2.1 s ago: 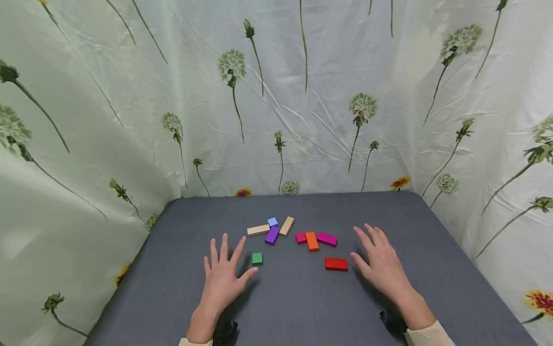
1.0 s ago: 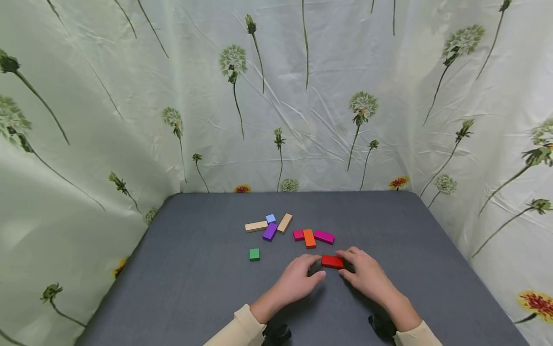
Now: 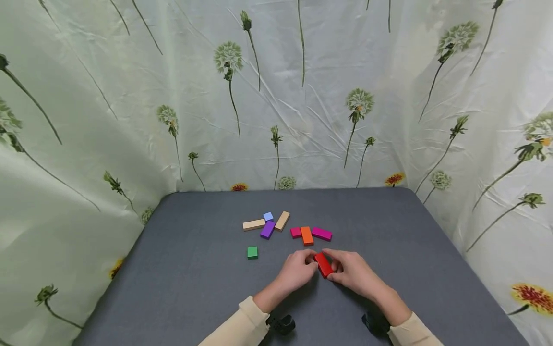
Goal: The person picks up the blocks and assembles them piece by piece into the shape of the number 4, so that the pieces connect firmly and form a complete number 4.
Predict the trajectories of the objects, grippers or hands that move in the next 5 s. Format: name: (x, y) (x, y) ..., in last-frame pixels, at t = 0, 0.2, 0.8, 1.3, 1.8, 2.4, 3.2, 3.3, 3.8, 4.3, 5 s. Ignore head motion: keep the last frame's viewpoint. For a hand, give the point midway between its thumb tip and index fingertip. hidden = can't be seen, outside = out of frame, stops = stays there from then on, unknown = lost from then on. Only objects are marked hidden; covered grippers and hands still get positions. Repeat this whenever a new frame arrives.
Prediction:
red rectangular block: (323, 264) (320, 265) (305, 266) (296, 267) stops
left hand: (315, 262) (314, 263) (299, 266) (289, 266) (289, 269) stops
right hand: (323, 266) (319, 268) (303, 270) (294, 272) (293, 274) (293, 275) (301, 258) (302, 253) (302, 237) stops

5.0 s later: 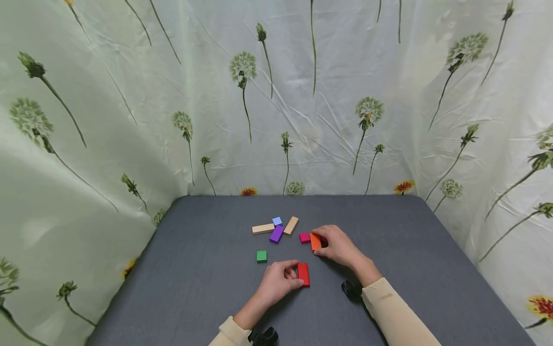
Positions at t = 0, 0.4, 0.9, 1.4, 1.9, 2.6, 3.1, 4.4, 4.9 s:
orange rectangular block: (316, 242) (317, 243) (308, 248) (303, 252) stops
right hand: (311, 243) (311, 243) (303, 250) (298, 254) (298, 255) (299, 256) (299, 255) (302, 238) (303, 240)

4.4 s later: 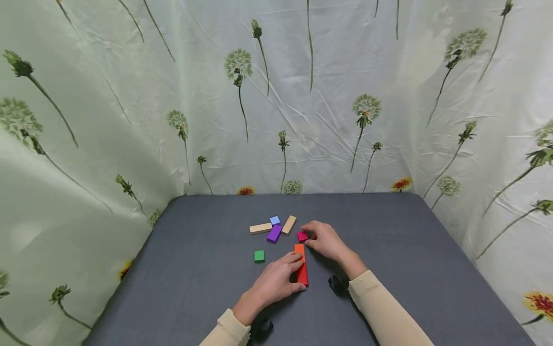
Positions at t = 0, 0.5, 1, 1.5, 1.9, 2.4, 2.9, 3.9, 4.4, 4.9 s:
right hand: (300, 238) (301, 239) (301, 239) (299, 240) (297, 241) (296, 241) (295, 241) (296, 241) (306, 235) (320, 236)

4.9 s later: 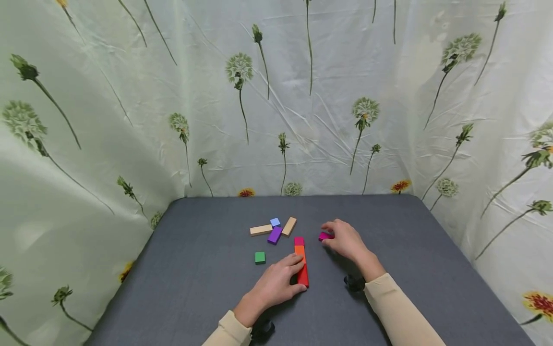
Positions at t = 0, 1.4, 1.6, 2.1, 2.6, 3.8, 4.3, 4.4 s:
magenta rectangular block: (325, 236) (326, 238) (325, 238) (317, 239) (313, 242) stops
right hand: (320, 237) (323, 240) (322, 239) (312, 241) (309, 244) (308, 244) (310, 241) (310, 239)

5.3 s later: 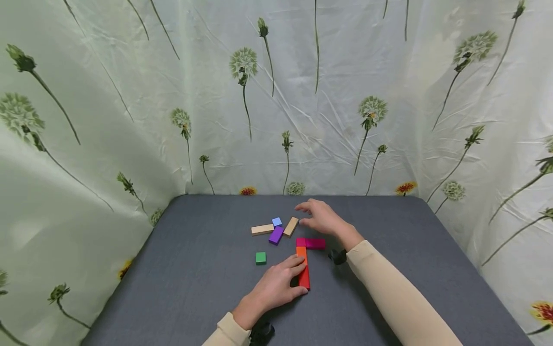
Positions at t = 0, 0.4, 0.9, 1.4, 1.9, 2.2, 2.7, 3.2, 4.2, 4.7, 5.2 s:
natural wood rectangular block: (290, 226) (290, 226) (291, 226) (293, 227) (293, 227) (292, 227) (295, 222) (302, 225) (299, 229) stops

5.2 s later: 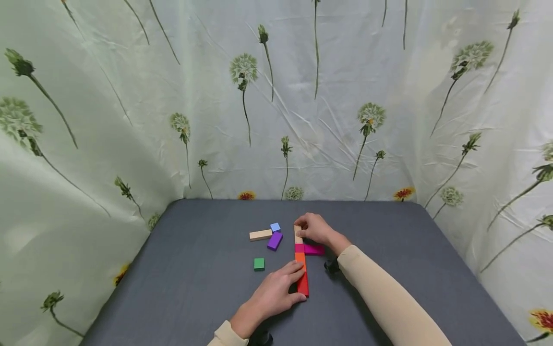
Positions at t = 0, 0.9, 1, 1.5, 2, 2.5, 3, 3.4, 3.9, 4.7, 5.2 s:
purple rectangular block: (275, 241) (275, 241) (275, 241) (275, 241) (275, 241) (275, 239) (276, 238) (276, 239) (276, 240) (284, 247) (286, 249)
left hand: (304, 286) (304, 286) (305, 285) (283, 252) (271, 239) (274, 240) (275, 242) (274, 244) (273, 242) (280, 249) (283, 251)
right hand: (293, 231) (294, 230) (295, 231) (305, 245) (307, 255) (307, 260) stops

